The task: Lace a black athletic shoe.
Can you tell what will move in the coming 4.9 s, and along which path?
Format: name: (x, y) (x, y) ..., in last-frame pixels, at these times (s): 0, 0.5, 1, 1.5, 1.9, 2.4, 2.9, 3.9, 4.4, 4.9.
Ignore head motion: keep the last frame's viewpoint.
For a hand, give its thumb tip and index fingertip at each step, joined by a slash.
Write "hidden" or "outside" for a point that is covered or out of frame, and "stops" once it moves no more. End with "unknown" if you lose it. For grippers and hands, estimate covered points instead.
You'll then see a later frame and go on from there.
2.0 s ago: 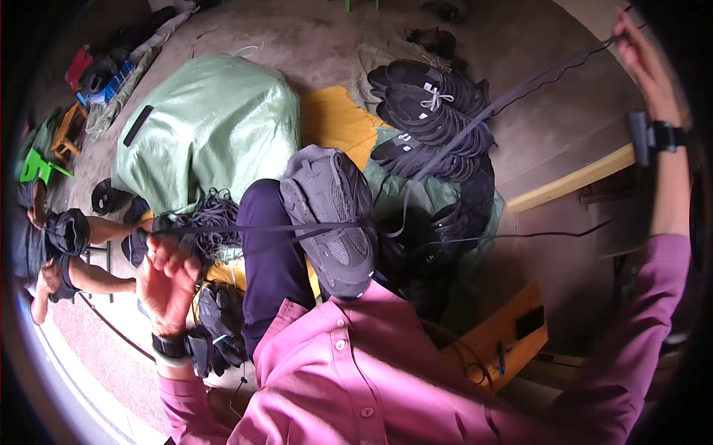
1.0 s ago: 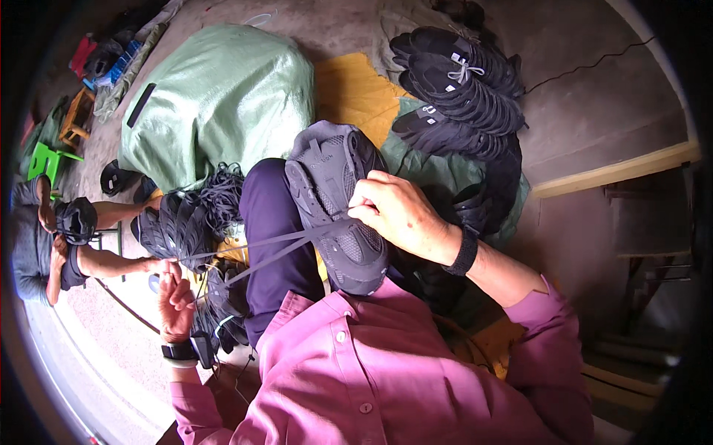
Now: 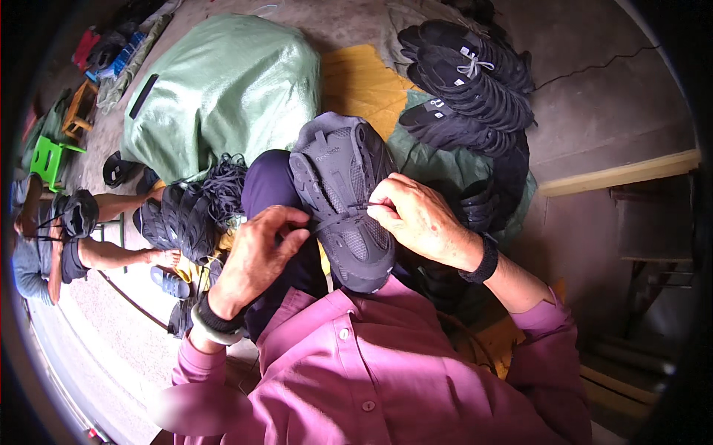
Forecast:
black athletic shoe upper: (342, 200) (344, 200) (357, 199) (363, 203) (368, 205) (372, 203) (372, 203) (362, 227) (364, 230) (348, 201)
dark grey flat shoelace: (332, 220) (343, 220) (366, 212) (369, 211) (372, 212) (372, 213) (370, 214) (369, 208) (370, 217) (346, 213)
left hand: (300, 235)/(297, 222) (323, 239)/(316, 233) (338, 203)/(337, 201) (349, 195)/(352, 196) (356, 206)/(359, 208) (363, 212)/(360, 217) (358, 208)/(354, 208) (353, 209)/(351, 197) (349, 210)/(352, 197) (212, 56)/(213, 52)
right hand: (373, 211)/(381, 203) (378, 213)/(388, 212) (389, 212)/(394, 214) (384, 211)/(396, 217) (385, 225)/(398, 226) (382, 221)/(390, 225) (377, 220)/(384, 226) (374, 213)/(383, 220) (373, 215)/(375, 218) (376, 216)/(379, 224)

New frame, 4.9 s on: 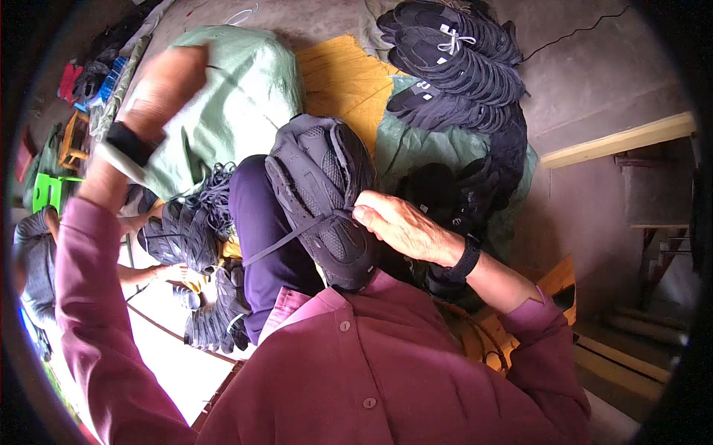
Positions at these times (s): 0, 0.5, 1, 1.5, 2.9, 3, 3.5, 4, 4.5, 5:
black athletic shoe upper: (326, 200) (324, 198) (322, 201) (317, 204) (314, 194) (313, 194) (315, 194) (315, 198) stops
dark grey flat shoelace: (329, 211) (330, 202) (328, 198) (328, 196) (300, 195) (300, 195) (300, 188) (317, 196) (332, 200) (320, 191)
left hand: (182, 76)/(182, 72) (188, 175)/(191, 164) (278, 211)/(267, 185) (298, 199)/(286, 200) (130, 158)/(127, 167) (125, 156)/(123, 164) (124, 125)/(136, 121) (286, 206)/(291, 177) (309, 207)/(311, 190) (274, 187)/(278, 176)
right hand: (357, 211)/(364, 219) (381, 204)/(371, 200) (372, 215)/(376, 209) (373, 209)/(374, 202) (355, 217)/(355, 199) (355, 217)/(356, 200) (358, 214)/(354, 196) (364, 208)/(357, 195) (352, 201)/(361, 192) (351, 199)/(361, 193)

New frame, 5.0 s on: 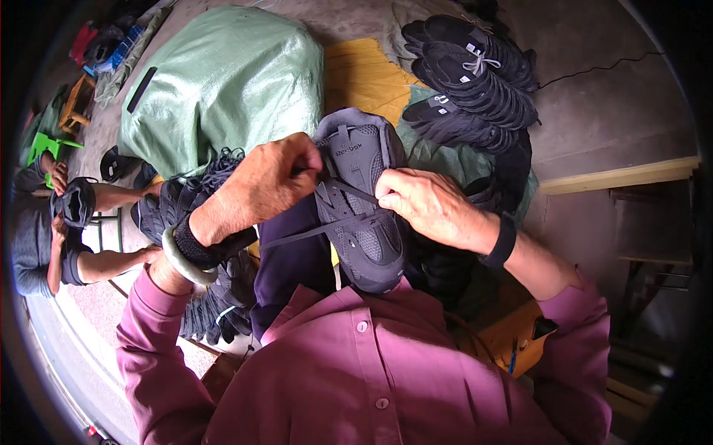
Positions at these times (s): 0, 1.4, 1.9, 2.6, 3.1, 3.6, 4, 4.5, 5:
black athletic shoe upper: (358, 198) (332, 193) (332, 193) (332, 193) (332, 193) (332, 193) (345, 198) stops
dark grey flat shoelace: (352, 190) (292, 269) (330, 187) (319, 232) (344, 225) (354, 220) (353, 204) (357, 226) (359, 222)
left hand: (305, 179)/(310, 168) (280, 297)/(267, 288) (260, 297)/(258, 290) (262, 275)/(263, 260) (339, 239)/(343, 229) (298, 252)/(299, 241) (350, 220)/(346, 217) (346, 234)/(342, 238) (353, 234)/(345, 244)
right hand: (382, 202)/(391, 197) (284, 261)/(261, 252) (431, 117)/(435, 121) (359, 208)/(355, 203) (361, 218)/(361, 210) (394, 201)/(398, 201) (368, 207)/(370, 203) (371, 220)/(379, 214) (374, 221)/(374, 213)

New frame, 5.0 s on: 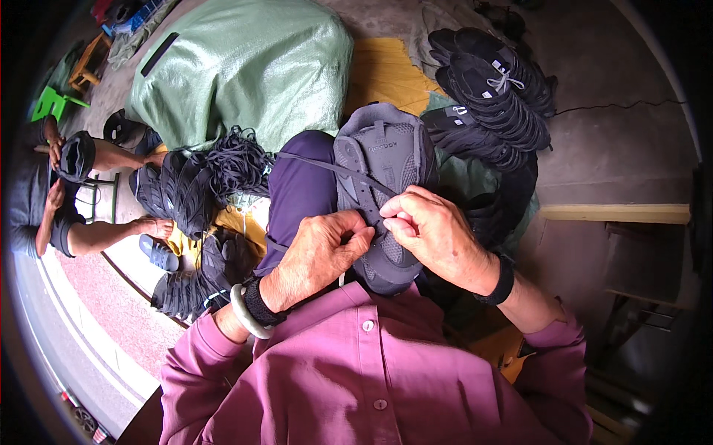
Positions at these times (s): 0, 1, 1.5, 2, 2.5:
dark grey flat shoelace: (377, 222) (368, 217) (362, 218) (364, 207) (376, 198)
left hand: (369, 234)/(358, 243) (354, 219)/(364, 202) (351, 237)/(353, 215) (351, 231)/(355, 217) (355, 234)/(362, 215)
right hand: (392, 223)/(394, 216) (382, 225)/(384, 217) (376, 225)/(379, 215) (376, 211)/(378, 209) (409, 185)/(406, 175)

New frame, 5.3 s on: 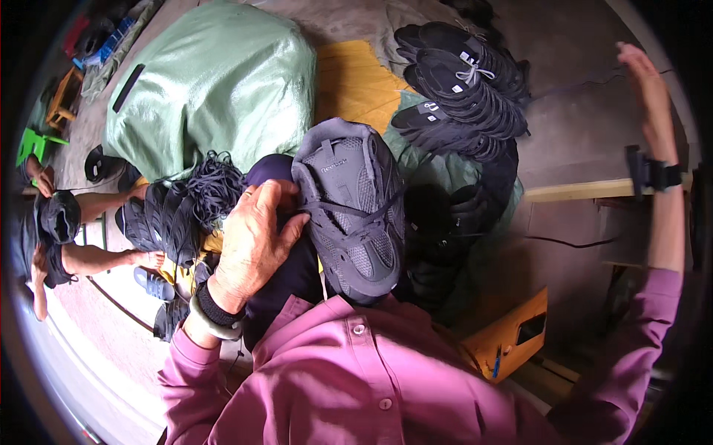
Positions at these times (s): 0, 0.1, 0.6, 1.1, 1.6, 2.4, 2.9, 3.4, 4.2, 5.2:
black athletic shoe upper: (350, 209) (351, 209) (349, 208) (354, 207) (368, 219) (365, 221) (370, 222) (346, 211) stops
dark grey flat shoelace: (368, 220) (365, 218) (336, 228) (365, 221) (379, 215) (377, 221) (375, 218) (322, 210) (353, 211) (353, 217)
left hand: (297, 218)/(290, 192) (298, 224)/(290, 212) (234, 261)/(231, 256) (321, 212)/(328, 200) (365, 208)/(371, 201) (359, 218)/(361, 211) (360, 219)/(363, 212) (82, 205)/(80, 203) (303, 225)/(298, 207) (239, 210)/(236, 214)
right hand: (632, 57)/(624, 44) (570, 81)/(561, 75) (390, 209)/(395, 208) (395, 214)/(405, 215) (391, 215)/(399, 215) (384, 219)/(386, 222) (380, 217)/(386, 218) (388, 211)/(389, 222) (409, 235)/(408, 225) (416, 190)/(391, 186)

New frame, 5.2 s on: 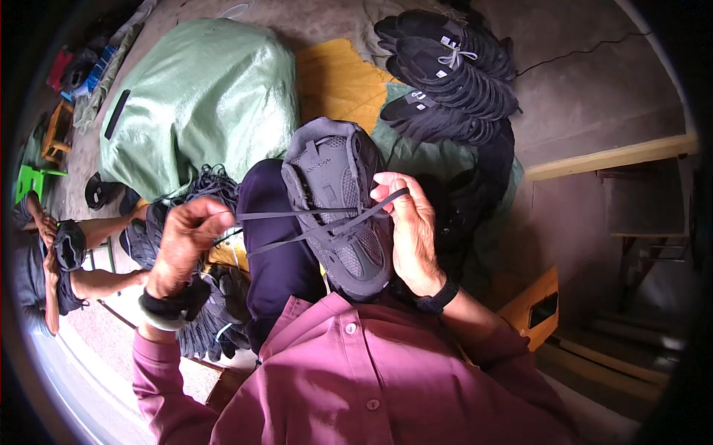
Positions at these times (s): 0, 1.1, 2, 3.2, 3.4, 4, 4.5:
black athletic shoe upper: (339, 207) (339, 205) (318, 248) (313, 215) stops
dark grey flat shoelace: (340, 214) (324, 213) (285, 243) (237, 242) (269, 221) (310, 230) (326, 216)
left hand: (229, 219)/(227, 223) (257, 226)/(258, 222) (213, 270)/(206, 271) (184, 282)/(180, 277) (184, 291)/(181, 285) (231, 302)/(222, 291) (317, 226)/(313, 218)
right hand: (401, 179)/(376, 179) (379, 211)/(366, 202) (281, 204)/(279, 200) (270, 215)/(283, 214) (314, 185)/(323, 183) (368, 193)/(360, 190) (337, 213)/(338, 208)

